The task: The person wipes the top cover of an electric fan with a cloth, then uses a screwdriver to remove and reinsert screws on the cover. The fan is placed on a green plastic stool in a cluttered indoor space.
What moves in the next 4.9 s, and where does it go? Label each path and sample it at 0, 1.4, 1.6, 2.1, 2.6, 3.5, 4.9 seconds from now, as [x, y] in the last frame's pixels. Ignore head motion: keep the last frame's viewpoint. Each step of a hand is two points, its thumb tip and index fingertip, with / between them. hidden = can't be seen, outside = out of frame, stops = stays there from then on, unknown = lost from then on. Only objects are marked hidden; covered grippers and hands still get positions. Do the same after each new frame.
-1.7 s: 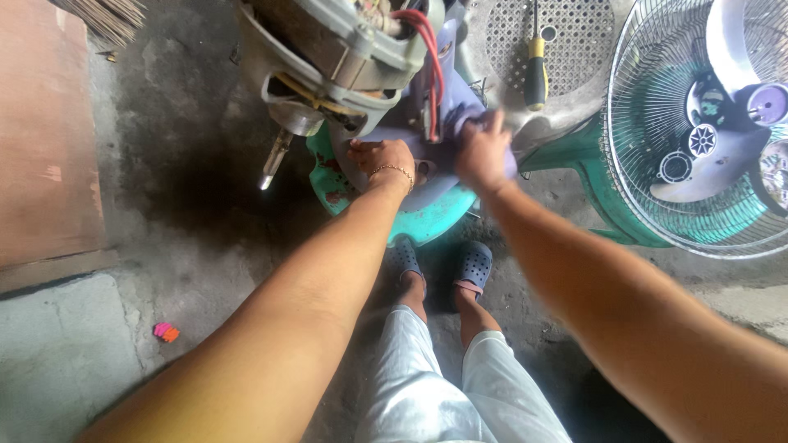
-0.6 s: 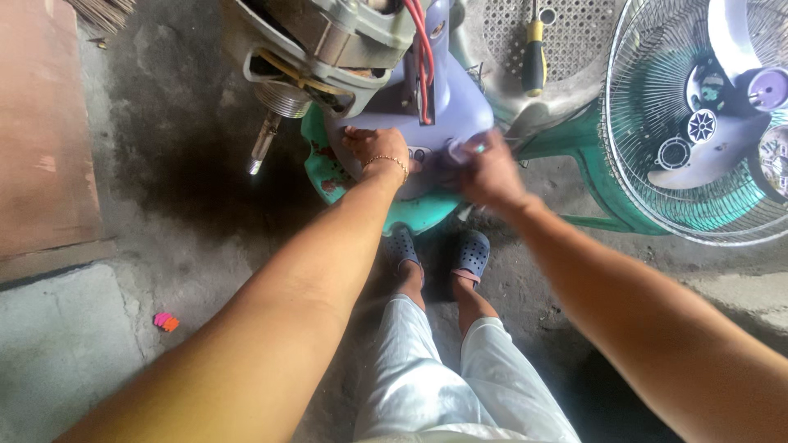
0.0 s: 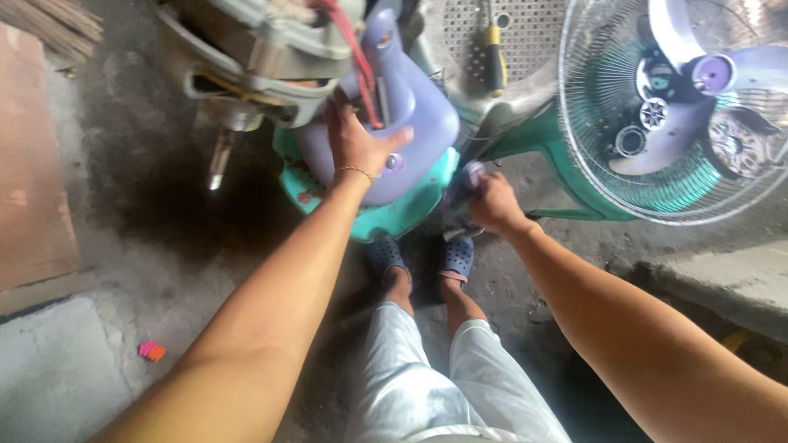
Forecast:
purple fan stand with base and motor: [382, 105] [407, 180] [419, 191] [440, 148] [415, 79] outside [342, 36]
lavender cloth: [463, 197] [520, 213] [551, 205] [701, 20] [726, 23] [588, 50] [536, 12]
left hand: [410, 130]/[339, 87] [402, 135]/[403, 139] [410, 133]/[417, 143] [438, 123]/[481, 142] [391, 51]/[458, 70] outside outside
right hand: [478, 192]/[469, 180] [527, 140]/[512, 137] [546, 114]/[523, 113] outside outside outside outside

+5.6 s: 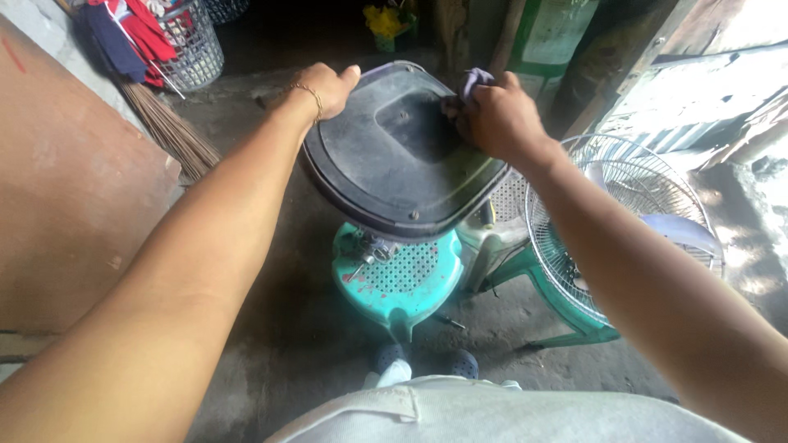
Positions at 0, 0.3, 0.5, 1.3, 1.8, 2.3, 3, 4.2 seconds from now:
purple fan stand with base and motor: [406, 154] [399, 147] [414, 126] [399, 134] [388, 142] [385, 128] [377, 120] [388, 123]
lavender cloth: [468, 96] [506, 173] [385, 157] [515, 180] [427, 101] [474, 183] [478, 222] [420, 258]
left hand: [355, 67]/[330, 87] [353, 64]/[329, 84] [358, 65]/[334, 82] [341, 61]/[316, 79] [404, 112]/[380, 98] [377, 218]/[371, 120] [380, 191]/[387, 100] [409, 182]/[404, 105]
right hand: [464, 113]/[479, 115] [478, 152]/[486, 146] [385, 182]/[387, 172] [507, 93]/[512, 87] [414, 127]/[423, 106] [433, 120]/[437, 115] [526, 155]/[527, 154] [420, 233]/[429, 215]

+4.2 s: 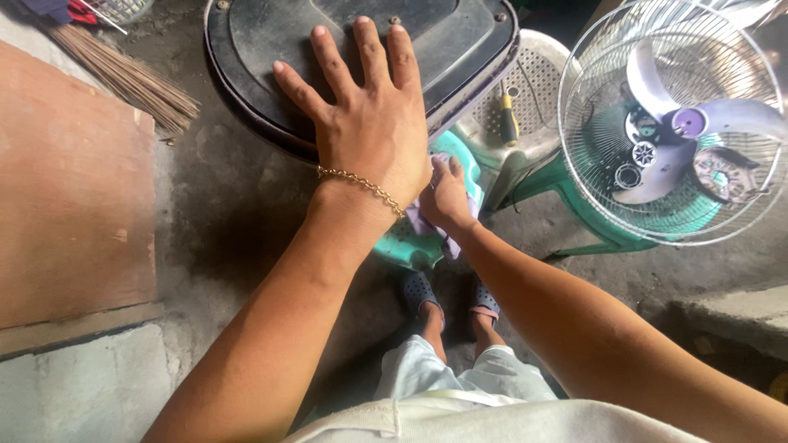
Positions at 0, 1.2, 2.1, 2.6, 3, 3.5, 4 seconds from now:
purple fan stand with base and motor: [369, 55] [366, 73] [344, 39] [334, 43] [335, 41] [333, 45] [329, 47]
yellow and black screwdriver: [507, 111] [490, 126] [545, 142] [541, 82] [537, 18] outside outside
left hand: [411, 138]/[388, 23] [374, 124]/[362, 32] [425, 171]/[405, 40] [374, 123]/[406, 30] [384, 103]/[414, 18] [391, 105]/[411, 21] [389, 102]/[408, 24]
right hand: [428, 182]/[435, 158] [486, 158]/[481, 146] [560, 119]/[565, 101] unknown

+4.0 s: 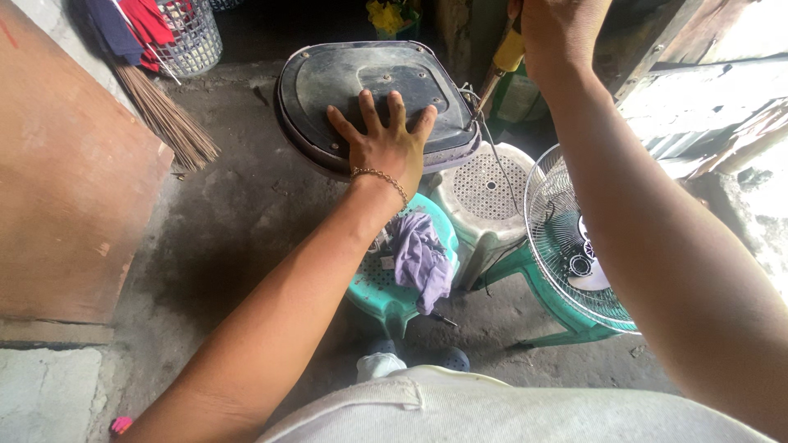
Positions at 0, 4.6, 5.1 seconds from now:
yellow and black screwdriver: [508, 52] hidden [499, 10]
left hand: [411, 148]/[431, 104] [403, 141]/[419, 94] [396, 149]/[409, 105]

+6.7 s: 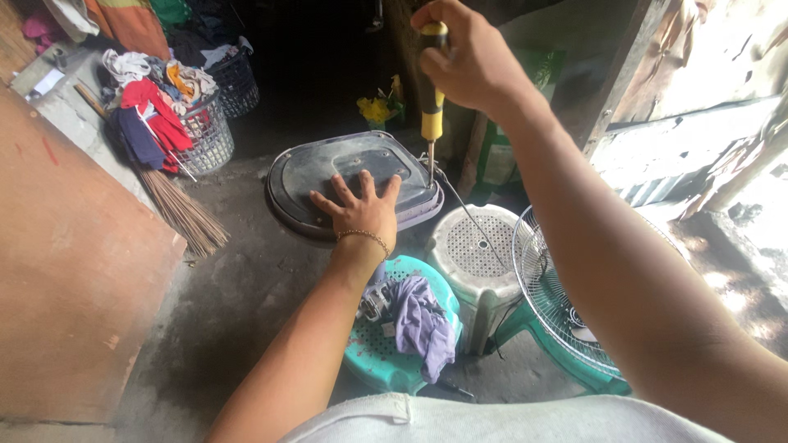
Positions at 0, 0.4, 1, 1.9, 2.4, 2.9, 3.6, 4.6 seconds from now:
yellow and black screwdriver: [432, 108] [438, 110] [442, 115] [433, 113] [436, 114] [420, 129] [404, 144] [485, 216]
left hand: [379, 221]/[392, 172] [384, 213]/[393, 172] [383, 213]/[394, 172] [383, 218]/[394, 171] [383, 214]/[393, 170] [382, 213]/[390, 169] [384, 207]/[376, 167] [386, 202]/[380, 167]
right hand: [425, 58]/[426, 14] [424, 55]/[440, 7] [425, 58]/[446, 16] [407, 66]/[433, 25] [418, 58]/[447, 19] unknown

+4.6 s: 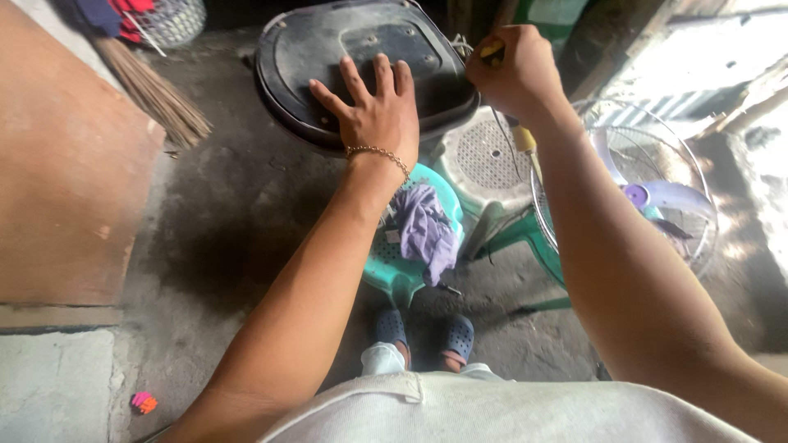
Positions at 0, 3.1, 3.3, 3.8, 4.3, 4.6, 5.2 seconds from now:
purple fan stand with base and motor: [367, 76] [359, 91] [360, 86] [364, 80] [363, 80] [359, 89] [374, 87]
yellow and black screwdriver: [520, 129] [471, 241] [483, 209] [468, 194] [451, 179] [450, 180] outside
left hand: [401, 104]/[397, 56] [382, 78]/[372, 55] [386, 96]/[376, 64] [391, 158]/[377, 82] [331, 112]/[315, 89] [299, 96]/[300, 94] [317, 101]/[312, 99]
right hand: [475, 57]/[483, 51] [455, 202]/[461, 204] [475, 175]/[490, 170] [448, 143]/[445, 128] [387, 116]/[377, 93] [380, 115]/[372, 95] outside

